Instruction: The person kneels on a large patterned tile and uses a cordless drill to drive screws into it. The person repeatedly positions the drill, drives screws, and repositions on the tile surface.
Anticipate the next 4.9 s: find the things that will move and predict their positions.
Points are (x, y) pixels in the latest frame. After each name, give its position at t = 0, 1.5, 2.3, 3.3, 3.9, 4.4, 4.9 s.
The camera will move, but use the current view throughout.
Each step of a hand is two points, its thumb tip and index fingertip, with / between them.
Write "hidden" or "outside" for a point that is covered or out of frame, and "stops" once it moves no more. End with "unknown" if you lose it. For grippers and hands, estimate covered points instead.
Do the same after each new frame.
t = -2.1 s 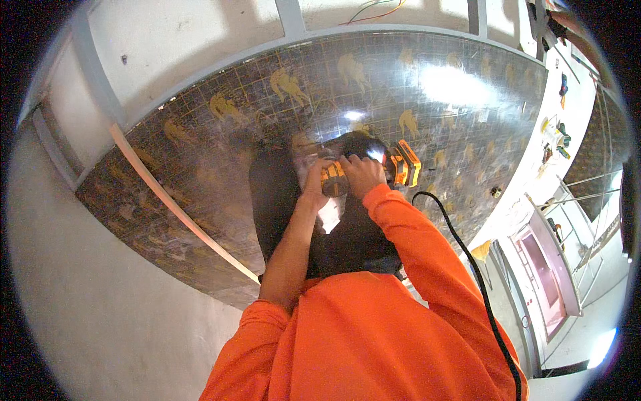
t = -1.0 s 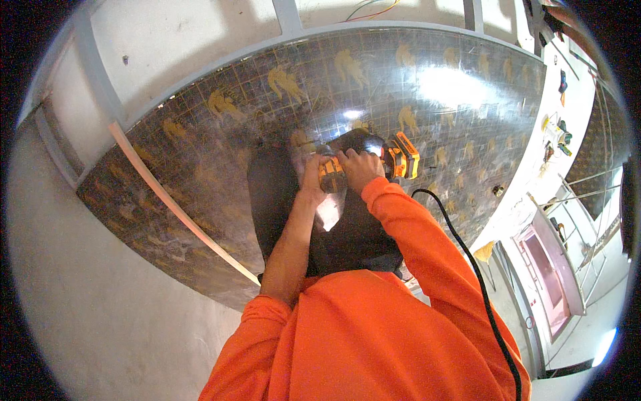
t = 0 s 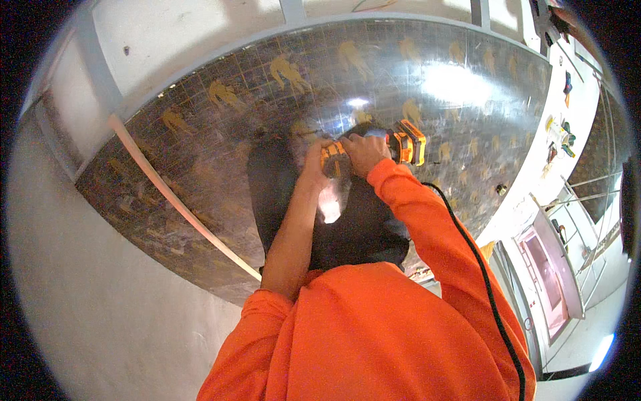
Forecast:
orange and black cordless drill: (365, 153) (367, 161) (376, 143) (375, 157) (379, 126) stops
left hand: (326, 141)/(332, 143) (319, 146)/(328, 147) (330, 123)/(344, 124) (327, 118)/(340, 117) (332, 118)/(341, 114) stops
right hand: (350, 155)/(345, 143) (359, 166)/(346, 143) (367, 155)/(356, 130) (375, 161)/(364, 136) (374, 145)/(373, 123) stops

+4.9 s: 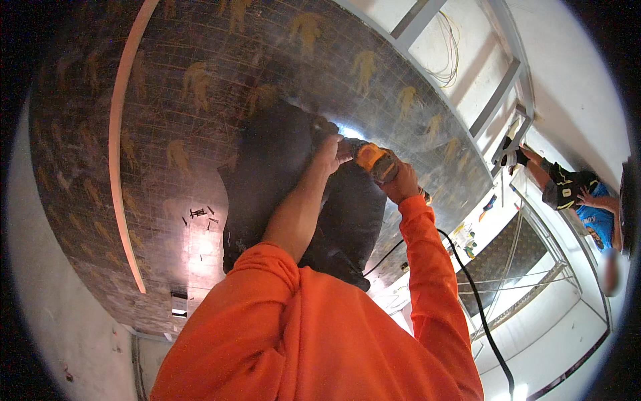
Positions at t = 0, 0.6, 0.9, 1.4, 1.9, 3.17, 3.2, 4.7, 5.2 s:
orange and black cordless drill: (381, 165) (385, 160) (382, 161) (387, 219) (373, 269) (425, 286) (422, 278) (372, 210) (374, 205)
left hand: (341, 135)/(345, 136) (340, 134)/(345, 136) (340, 133)/(344, 135) (334, 143)/(338, 147) (392, 196)/(387, 182) (180, 181)/(179, 166) (182, 176)/(188, 159) (320, 144)/(328, 147) (328, 142)/(336, 145)
right hand: (377, 176)/(383, 157) (377, 175)/(385, 158) (374, 174)/(382, 154) (370, 222)/(381, 199) (365, 272)/(383, 265) (425, 286)/(438, 277) (420, 274)/(433, 265) (367, 214)/(373, 198) (365, 211)/(375, 192)

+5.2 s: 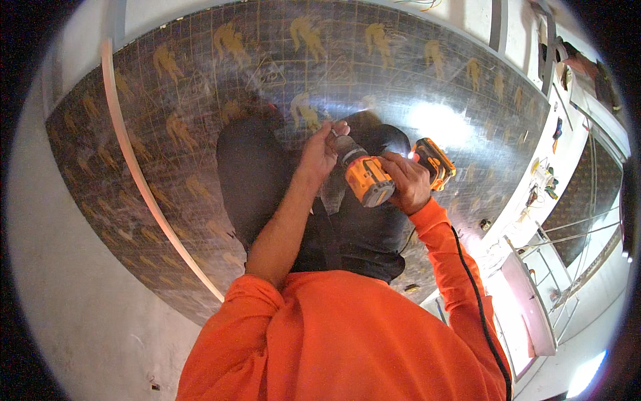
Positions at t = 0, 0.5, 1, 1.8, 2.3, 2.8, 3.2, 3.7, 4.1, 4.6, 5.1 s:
orange and black cordless drill: (386, 174) (384, 172) (383, 168) (378, 163) (376, 157) (374, 158) stops
small dark screw: (334, 131) (332, 132) (333, 127) (330, 119) hidden hidden hidden hidden hidden hidden hidden
left hand: (325, 122)/(335, 122) (323, 122)/(333, 123) (331, 123)/(342, 124) (330, 121)/(339, 123) (330, 115)/(341, 119) (334, 131)/(345, 136) (326, 132)/(337, 137) stops
right hand: (380, 183)/(379, 159) (381, 179)/(377, 158) (375, 177)/(371, 149) (361, 172)/(362, 139) (361, 166)/(361, 135) (360, 163)/(355, 136) (357, 162)/(352, 136) (359, 160)/(353, 137) (358, 161)/(351, 137) (358, 160)/(352, 135) (358, 156)/(351, 135)

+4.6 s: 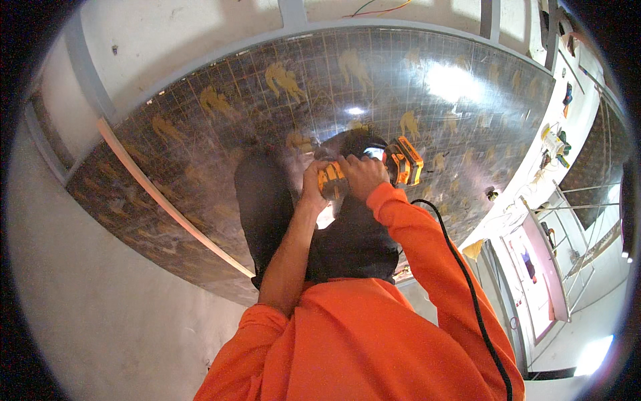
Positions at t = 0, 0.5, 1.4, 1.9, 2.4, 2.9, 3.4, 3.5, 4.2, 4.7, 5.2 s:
orange and black cordless drill: (361, 171) (361, 170) (366, 164) (343, 141) (372, 194) (370, 164) (381, 173) (385, 182) (384, 181) (382, 171) (381, 164)
left hand: (320, 161)/(330, 162) (320, 160)/(329, 159) (316, 129)/(326, 132) (300, 114)/(307, 112) (337, 126)/(330, 125) (398, 146)/(402, 125) (229, 187)/(221, 177) (243, 195)/(235, 186) (258, 177)/(254, 170) (247, 168)/(244, 165) (366, 320)/(370, 318)
right hand: (350, 177)/(342, 156) (349, 172)/(341, 155) (348, 176)/(336, 149) (338, 160)/(317, 143) (357, 198)/(354, 181) (339, 182)/(338, 159) (369, 181)/(378, 165) (370, 184)/(376, 168) (370, 186)/(373, 167) (367, 177)/(370, 158) (365, 170)/(367, 153)

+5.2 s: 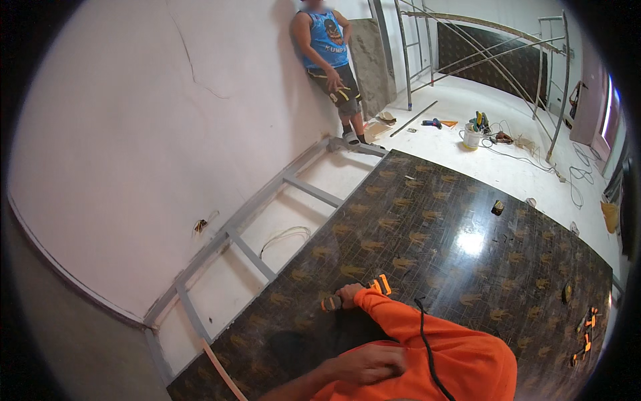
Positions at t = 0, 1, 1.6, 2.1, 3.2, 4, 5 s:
orange and black cordless drill: (351, 296) (349, 294) (353, 294) (337, 295) (345, 302) (345, 306) (341, 305)
small dark screw: hidden hidden hidden (318, 314) (329, 322) (328, 319) hidden
left hand: (387, 369)/(395, 367) (514, 309)/(518, 298) (301, 330)/(300, 328) (314, 317)/(318, 315) (323, 325)/(327, 322) (322, 318)/(329, 316) (320, 316)/(328, 313)
right hand: (342, 305)/(337, 298) (339, 305)/(340, 297) (352, 303)/(348, 296) (342, 304)/(328, 293) (339, 309)/(322, 300) stops

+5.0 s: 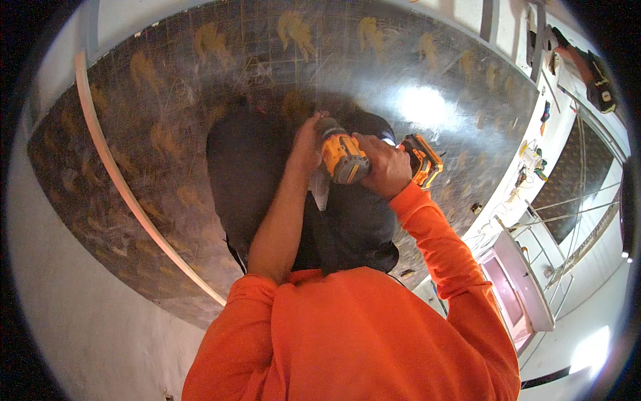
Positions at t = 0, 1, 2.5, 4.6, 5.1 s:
orange and black cordless drill: (369, 158) (355, 138) (367, 159) (359, 158) (358, 152)
left hand: (317, 113)/(329, 114) (308, 114)/(324, 117) (329, 140)/(331, 144) (320, 139)/(323, 144) (315, 133)/(320, 137)
right hand: (356, 169)/(355, 137) (337, 147)/(335, 126) (350, 159)/(344, 136) (341, 157)/(336, 140) (342, 149)/(334, 129)

